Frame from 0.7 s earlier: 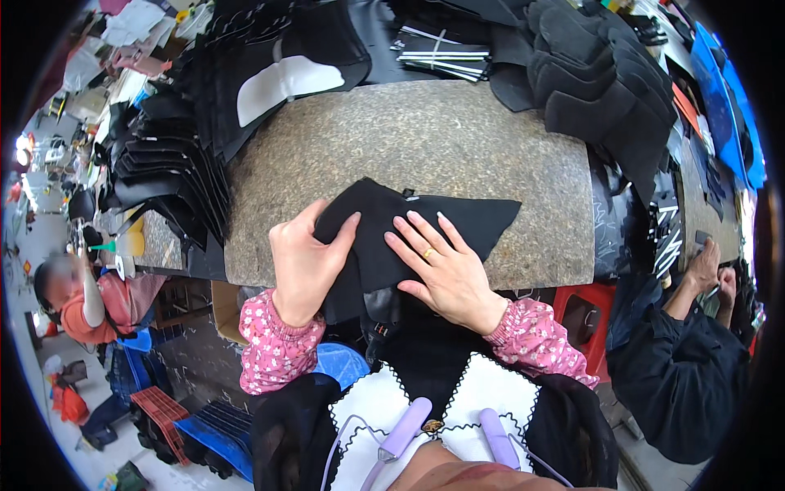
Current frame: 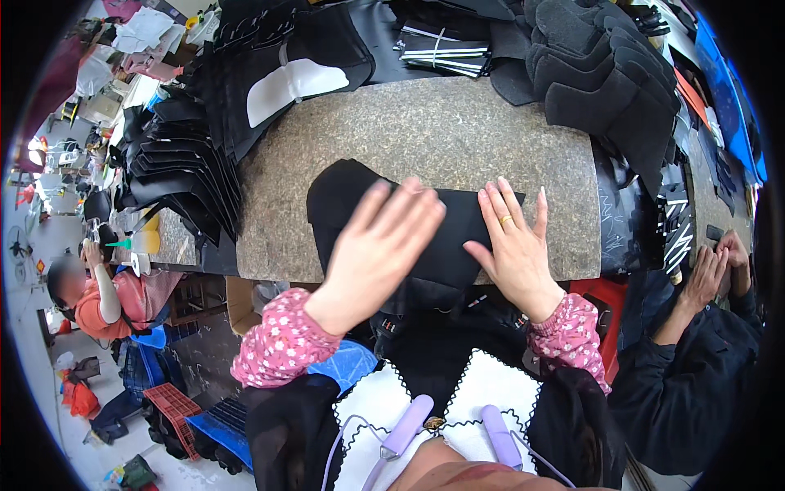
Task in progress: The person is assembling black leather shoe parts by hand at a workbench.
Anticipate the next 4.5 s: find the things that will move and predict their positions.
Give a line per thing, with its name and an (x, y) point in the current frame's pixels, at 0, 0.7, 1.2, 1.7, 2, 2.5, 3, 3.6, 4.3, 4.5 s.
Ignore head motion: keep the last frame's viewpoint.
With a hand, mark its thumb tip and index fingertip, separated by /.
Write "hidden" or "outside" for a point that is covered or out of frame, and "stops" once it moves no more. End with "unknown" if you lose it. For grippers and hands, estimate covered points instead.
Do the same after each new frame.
black leather shoe upper with fabric lining: (423, 239) (426, 239) (407, 236) (400, 238) (398, 237) (398, 239) (405, 239) (411, 242) (414, 232) (412, 229)
left hand: (410, 250)/(440, 208) (410, 283)/(416, 233) (365, 287)/(394, 258) (356, 277)/(374, 262) (354, 275)/(371, 261) (354, 273)/(365, 262) (363, 310)/(375, 267) (399, 278)/(409, 239) (414, 267)/(415, 233) (420, 279)/(415, 235)
right hand: (472, 242)/(485, 189) (459, 299)/(452, 253) (431, 276)/(402, 247) (420, 286)/(398, 255) (422, 286)/(398, 256) (420, 289)/(397, 256) (391, 314)/(388, 264) (417, 289)/(408, 264) (436, 258)/(423, 228) (438, 277)/(424, 231)

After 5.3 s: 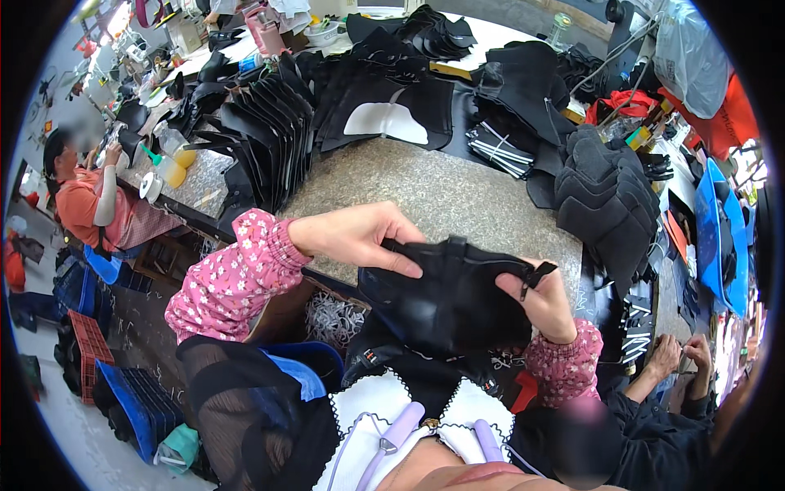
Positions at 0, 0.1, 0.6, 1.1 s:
black leather shoe upper with fabric lining: (448, 295) (446, 295) (434, 326) (430, 338)
left hand: (422, 274)/(434, 268) (407, 281)/(416, 265) (445, 318)/(452, 304) (428, 329)/(425, 317)
right hand: (491, 280)/(486, 269) (482, 278)/(476, 267) (477, 310)/(474, 294) (485, 342)/(483, 324)

